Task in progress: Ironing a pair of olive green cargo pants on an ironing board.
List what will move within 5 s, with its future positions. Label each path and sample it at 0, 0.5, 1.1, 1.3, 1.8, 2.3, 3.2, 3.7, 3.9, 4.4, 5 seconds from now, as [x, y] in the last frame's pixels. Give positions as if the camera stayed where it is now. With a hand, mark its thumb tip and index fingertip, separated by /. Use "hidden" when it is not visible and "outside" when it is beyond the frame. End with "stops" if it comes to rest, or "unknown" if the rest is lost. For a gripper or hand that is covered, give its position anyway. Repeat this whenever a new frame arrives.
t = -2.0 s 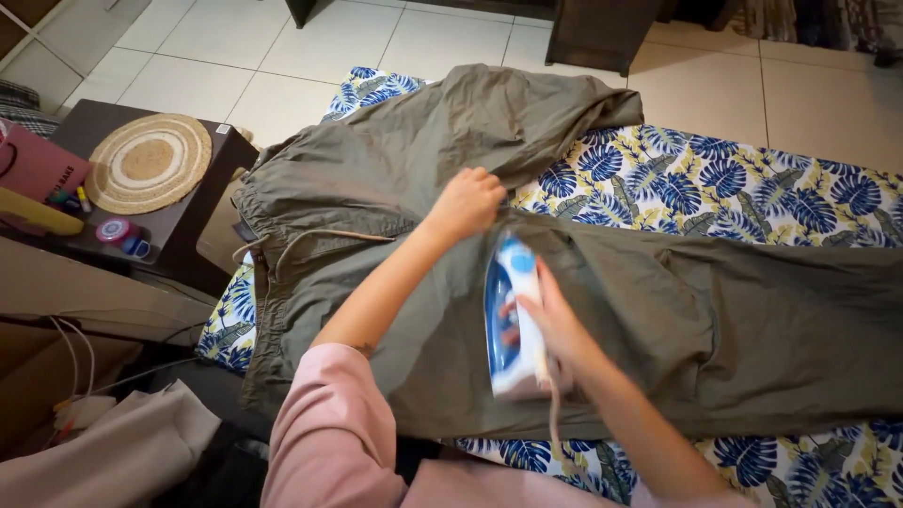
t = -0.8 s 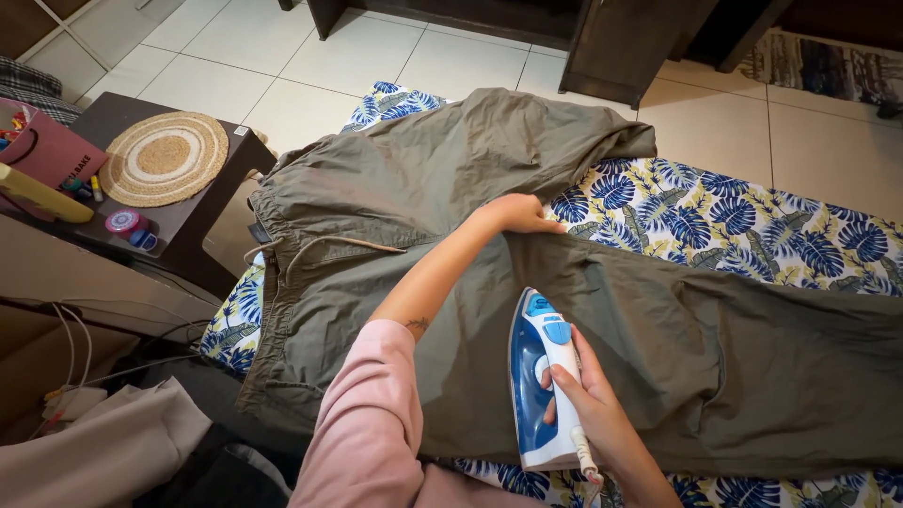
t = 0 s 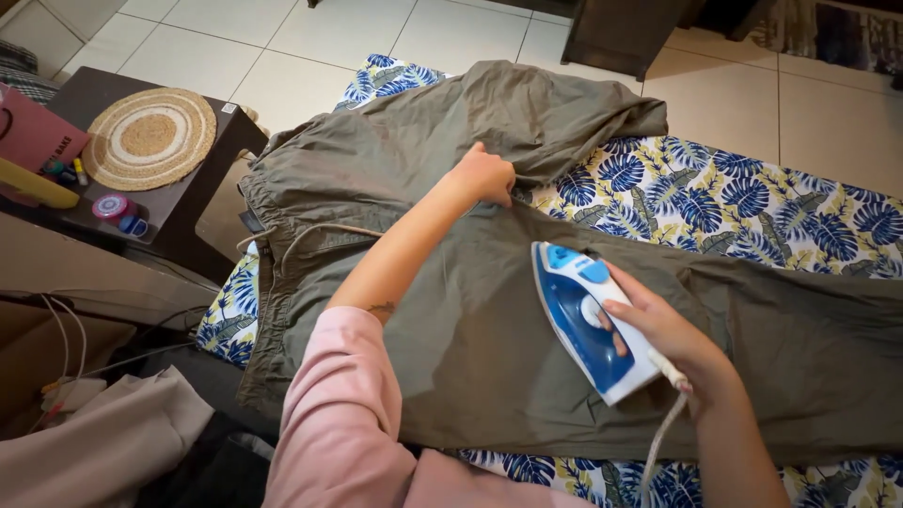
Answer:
blue and white steam iron: [593, 322] [549, 279] [551, 282] [518, 268] [539, 482] outside outside stops
olive green cargo pants: [487, 261] [472, 253] [475, 264] [452, 267] [508, 282] [508, 282] [508, 282] [533, 300] [530, 295] [529, 294] [515, 263]
left hand: [503, 203]/[500, 196] [480, 193]/[480, 189] [489, 190]/[490, 190] [484, 196]/[484, 194] [485, 288]/[486, 282] [567, 416]/[566, 398] [591, 328]/[582, 319] [569, 252]/[581, 254] [578, 245]/[582, 247] [587, 240]/[580, 242] [601, 305]/[602, 299]
right hand: [604, 304]/[596, 263] [551, 258]/[543, 224] [553, 254]/[543, 222] [518, 244]/[514, 214] [554, 497]/[538, 414] outside outside [583, 446]/[604, 444] [583, 439]/[601, 445] [583, 438]/[595, 450] [581, 436]/[600, 436]

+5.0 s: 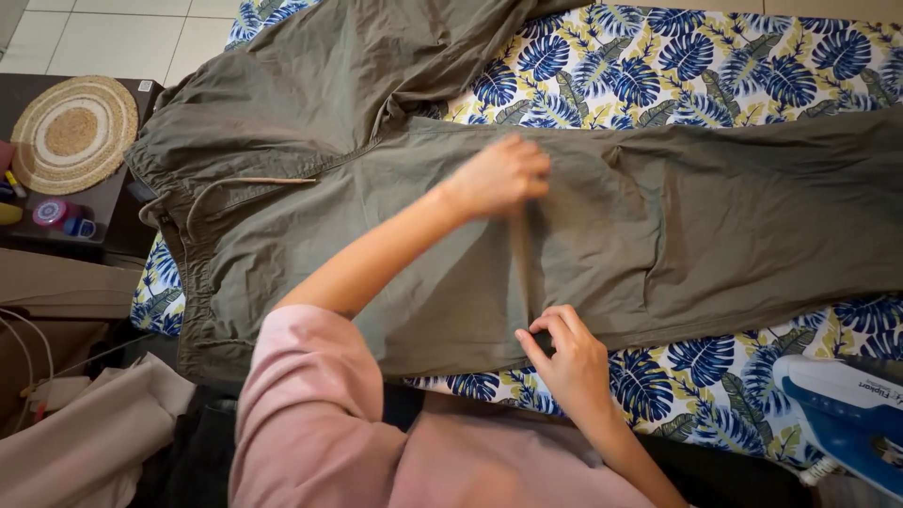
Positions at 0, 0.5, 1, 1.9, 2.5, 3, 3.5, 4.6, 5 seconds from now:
olive green cargo pants: [430, 181] [436, 193] [428, 177] [461, 180] [460, 170] [460, 166] [462, 167] [439, 184] [447, 180]
left hand: [526, 203]/[525, 197] [561, 283]/[523, 265] [564, 172]/[523, 176] [629, 141]/[632, 134] [616, 133]/[609, 114] [621, 111]/[621, 99] [622, 103]/[628, 89] [581, 136]/[560, 137] [616, 124]/[589, 119]
right hand: [519, 333]/[538, 330] [520, 325]/[535, 331] [524, 322]/[539, 338] [637, 290]/[656, 293] [637, 291]/[653, 296] [644, 295]/[658, 305] [648, 301]/[676, 286] [536, 333]/[543, 316] [570, 324]/[587, 278]

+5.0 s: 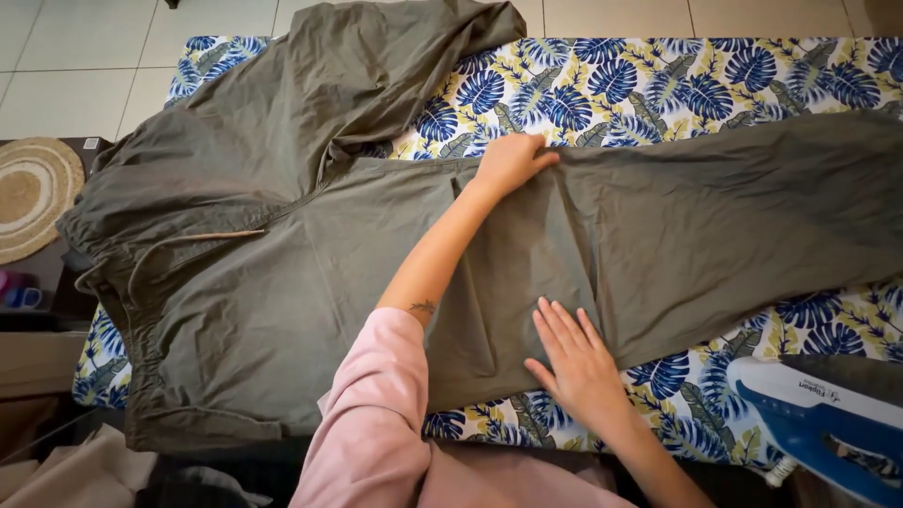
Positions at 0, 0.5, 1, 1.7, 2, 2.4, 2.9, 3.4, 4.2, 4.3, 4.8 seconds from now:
left hand: [556, 156]/[531, 153] [559, 167]/[551, 144] [571, 251]/[579, 207] [533, 160]/[521, 166] [538, 155]/[535, 159] [539, 160]/[540, 160] [544, 142]/[541, 142] [566, 155]/[546, 154] [542, 161]/[526, 151] [531, 165]/[529, 151] [522, 161]/[522, 148]
right hand: [529, 360]/[540, 312] [528, 365]/[546, 307] [539, 373]/[554, 322] [520, 355]/[520, 310] stops

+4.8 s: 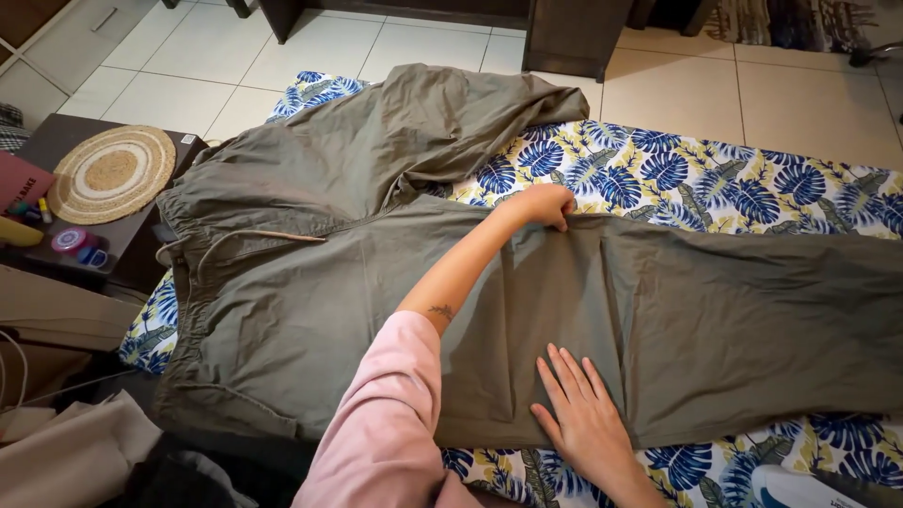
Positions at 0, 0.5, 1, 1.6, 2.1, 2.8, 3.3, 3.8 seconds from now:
olive green cargo pants: [430, 251] [430, 253] [414, 253] [422, 251] [419, 255] [411, 271] [414, 278] [400, 281]
left hand: [562, 222]/[564, 210] [598, 270]/[580, 224] [543, 203]/[521, 204] [558, 207]/[524, 205] [560, 211]/[551, 201] [528, 233]/[505, 233] [519, 279]/[498, 233] [502, 216]/[496, 213]
right hand: [534, 407]/[542, 359] [530, 402]/[538, 356] [518, 385]/[528, 341] [496, 361]/[526, 305] [513, 346]/[545, 307] [498, 412]/[514, 415] [490, 414]/[511, 399] [490, 401]/[503, 405]

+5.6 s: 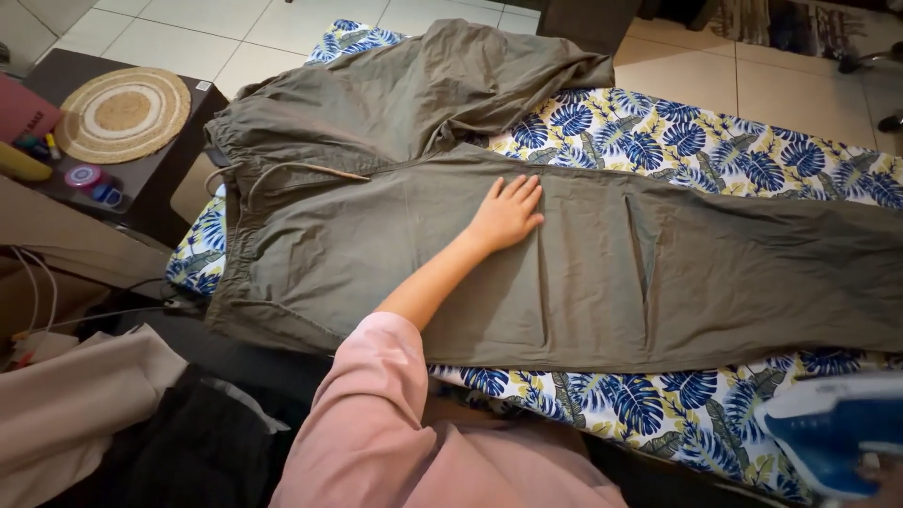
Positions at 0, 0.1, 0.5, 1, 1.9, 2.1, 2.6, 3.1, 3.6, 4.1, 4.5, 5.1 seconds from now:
blue and white steam iron: hidden hidden [599, 222] [538, 218] [557, 249] [558, 262] [564, 287] [555, 262] [560, 263] [560, 264] [556, 268] [558, 273]
left hand: [540, 223]/[538, 191] [545, 245]/[535, 205] [557, 346]/[538, 292] [545, 363]/[546, 330] [540, 370]/[552, 352] [540, 370]/[553, 354] [541, 368]/[552, 354] [543, 357]/[547, 341] [522, 326]/[531, 319] [538, 341]/[540, 328] [523, 339]/[527, 331] [539, 370]/[538, 358]

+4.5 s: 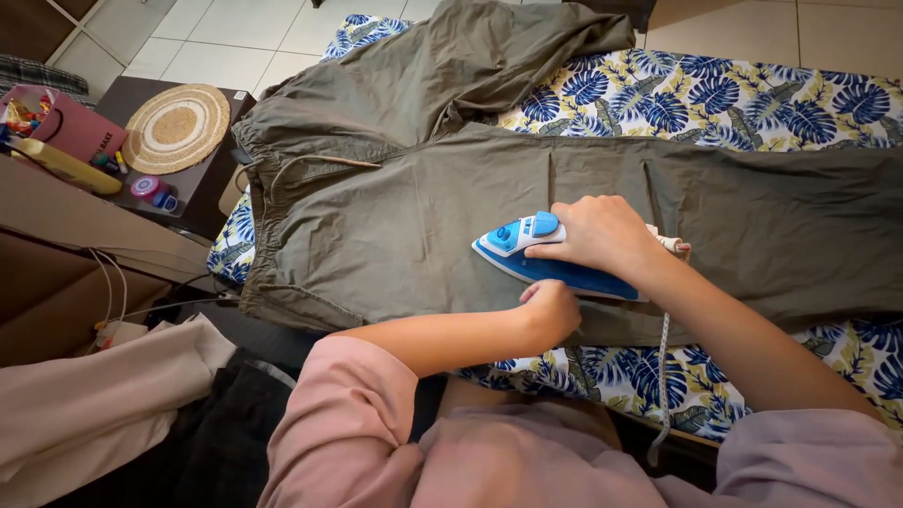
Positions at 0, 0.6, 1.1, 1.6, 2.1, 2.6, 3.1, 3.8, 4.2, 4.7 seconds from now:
blue and white steam iron: [562, 255] [563, 262] [574, 247] [559, 204] [573, 227] [545, 171] [525, 161] [511, 168] [596, 288] [618, 240]
left hand: [542, 326]/[547, 317] [556, 357]/[555, 345] [551, 365]/[561, 333] [549, 358]/[558, 332] [552, 357]/[560, 335] [549, 354]/[555, 332] [550, 350]/[555, 331] [551, 345]/[555, 330] [535, 303]/[539, 289] [543, 221]/[538, 185]
right hand: [529, 259]/[569, 232] [531, 268]/[565, 239] [540, 245]/[585, 224] [522, 195]/[568, 180] [540, 221]/[593, 201] [514, 172]/[552, 150] [487, 156]/[531, 137] [474, 159]/[520, 145] [572, 265]/[603, 255] [632, 221]/[640, 181]

